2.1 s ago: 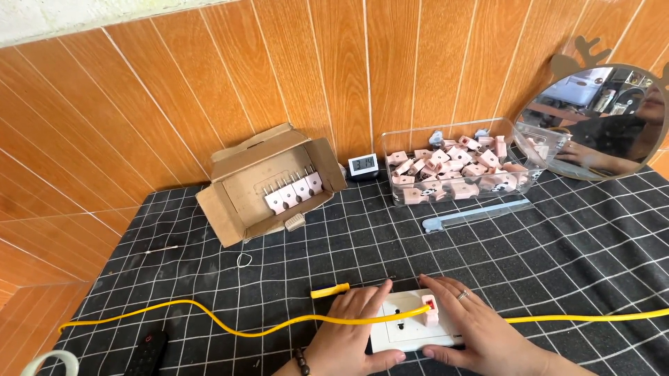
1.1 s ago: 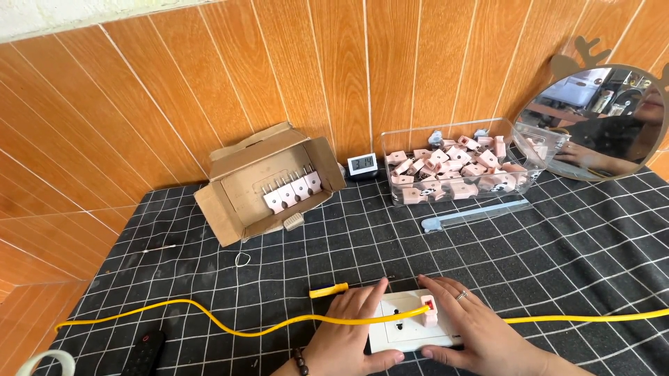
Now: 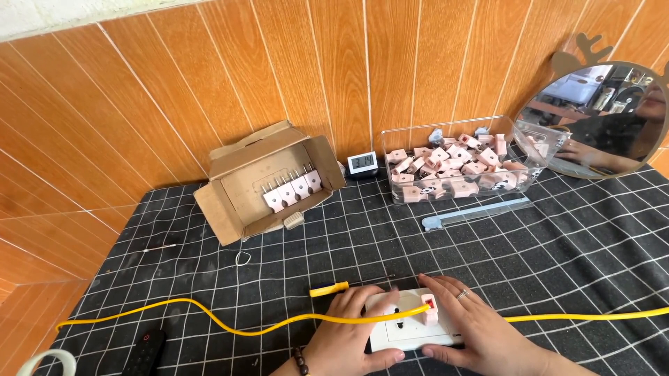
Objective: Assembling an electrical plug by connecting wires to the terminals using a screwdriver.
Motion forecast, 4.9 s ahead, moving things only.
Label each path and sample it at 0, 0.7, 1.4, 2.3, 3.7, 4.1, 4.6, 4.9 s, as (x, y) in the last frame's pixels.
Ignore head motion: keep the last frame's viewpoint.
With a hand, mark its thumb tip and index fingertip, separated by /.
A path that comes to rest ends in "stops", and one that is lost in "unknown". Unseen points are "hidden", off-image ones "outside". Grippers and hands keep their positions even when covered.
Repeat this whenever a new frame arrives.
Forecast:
left hand: (400, 356)/(398, 293) (401, 356)/(397, 291) (401, 355)/(390, 282) (400, 355)/(385, 280) (402, 356)/(382, 279) (401, 356)/(395, 294) (402, 357)/(380, 278) (401, 356)/(397, 295)
right hand: (420, 354)/(421, 277) (422, 354)/(421, 278) (421, 354)/(420, 278) (420, 354)/(420, 279) (421, 354)/(417, 286) (421, 354)/(429, 268) (422, 354)/(420, 280) (421, 355)/(431, 266)

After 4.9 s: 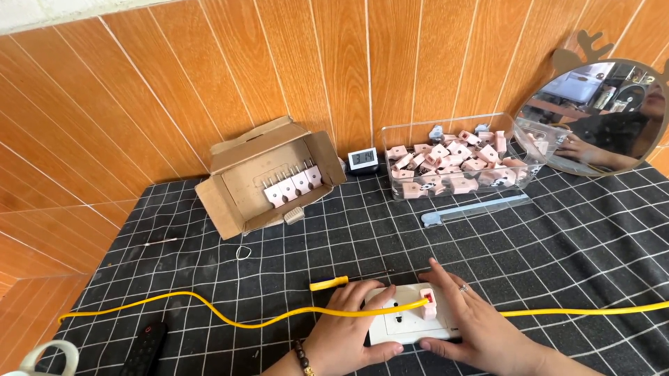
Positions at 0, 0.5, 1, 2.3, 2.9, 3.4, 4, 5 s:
white power socket block: (412, 314) (413, 315) (413, 315) (408, 322) (495, 246) (498, 241) stops
pink plug with yellow cable: (428, 303) (428, 303) (428, 303) (429, 353) (397, 290) (404, 292) (423, 295) (427, 290)
left hand: (400, 349)/(396, 289) (400, 350)/(384, 275) (400, 350)/(393, 282) outside/(444, 365) (409, 349)/(410, 297) (407, 354)/(412, 309) (402, 366)/(411, 321) (340, 285)/(352, 264)
right hand: (420, 347)/(430, 261) (420, 347)/(413, 287) (421, 348)/(422, 271) (424, 369)/(420, 305) (477, 262)/(520, 216) (484, 258)/(516, 242) (426, 282)/(407, 299) (433, 279)/(409, 269)

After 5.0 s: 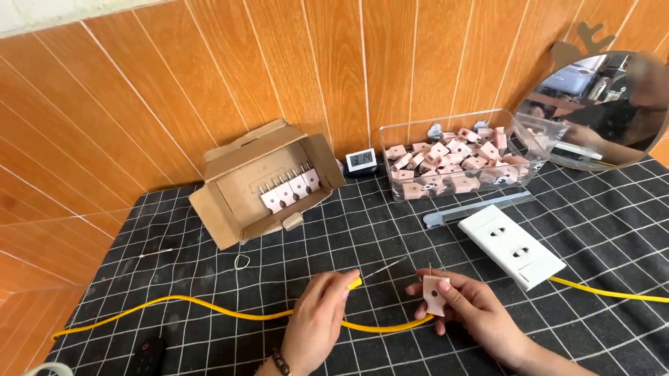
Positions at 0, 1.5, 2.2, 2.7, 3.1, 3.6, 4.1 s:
yellow-handled screwdriver: (354, 283) (368, 313) (368, 314) (372, 315) (372, 317) (377, 316) (373, 311)
left hand: (344, 294)/(355, 272) (366, 318)/(383, 314) (370, 323)/(372, 304) (371, 320)/(376, 308) (377, 326)/(380, 309) (376, 321)/(382, 308) (369, 316)/(378, 306)
right hand: (440, 284)/(414, 273) (435, 294)/(422, 278) (430, 310)/(430, 284) (429, 309)/(430, 281) stops

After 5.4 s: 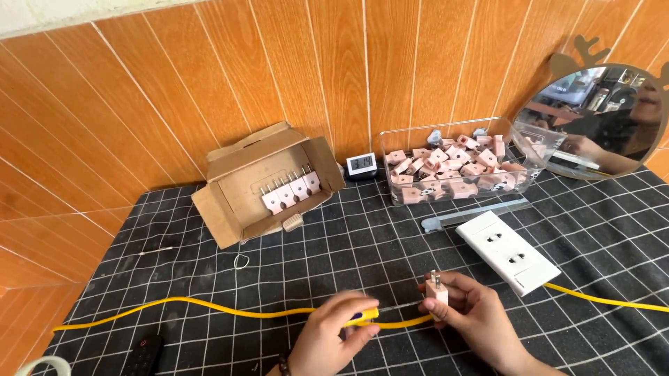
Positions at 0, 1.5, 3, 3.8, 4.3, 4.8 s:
left hand: (376, 327)/(379, 303) (359, 310)/(369, 306) (370, 321)/(379, 308) (361, 312)/(367, 297) (367, 317)/(373, 308) (364, 316)/(376, 309)
right hand: (429, 306)/(426, 280) (424, 310)/(425, 281) (429, 300)/(426, 281) (447, 276)/(427, 266) (441, 289)/(421, 270) (446, 285)/(421, 271)

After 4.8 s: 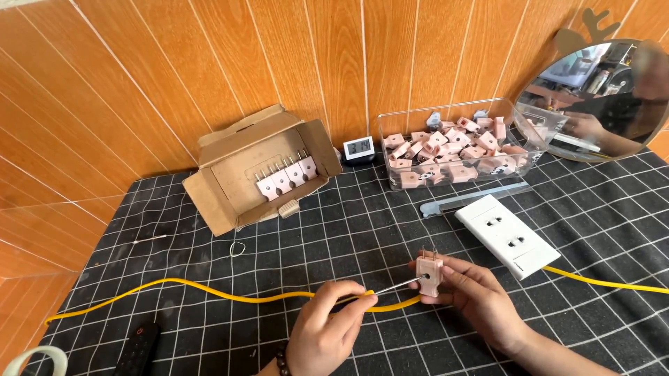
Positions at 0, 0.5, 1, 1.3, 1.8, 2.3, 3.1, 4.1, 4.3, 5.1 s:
left hand: (361, 301)/(374, 294) (358, 302)/(371, 289) (364, 302)/(368, 283) (344, 288)/(359, 285) (349, 292)/(355, 279) (364, 303)/(366, 278) (365, 307)/(370, 286) (363, 301)/(369, 290) (349, 289)/(359, 287) (359, 297)/(364, 292)
right hand: (445, 269)/(419, 255) (436, 276)/(421, 260) (431, 281)/(423, 257) (432, 283)/(422, 259) (431, 286)/(421, 261) (432, 277)/(423, 258) (430, 276)/(421, 263) (428, 281)/(424, 262) (425, 287)/(421, 267) (427, 282)/(424, 263)

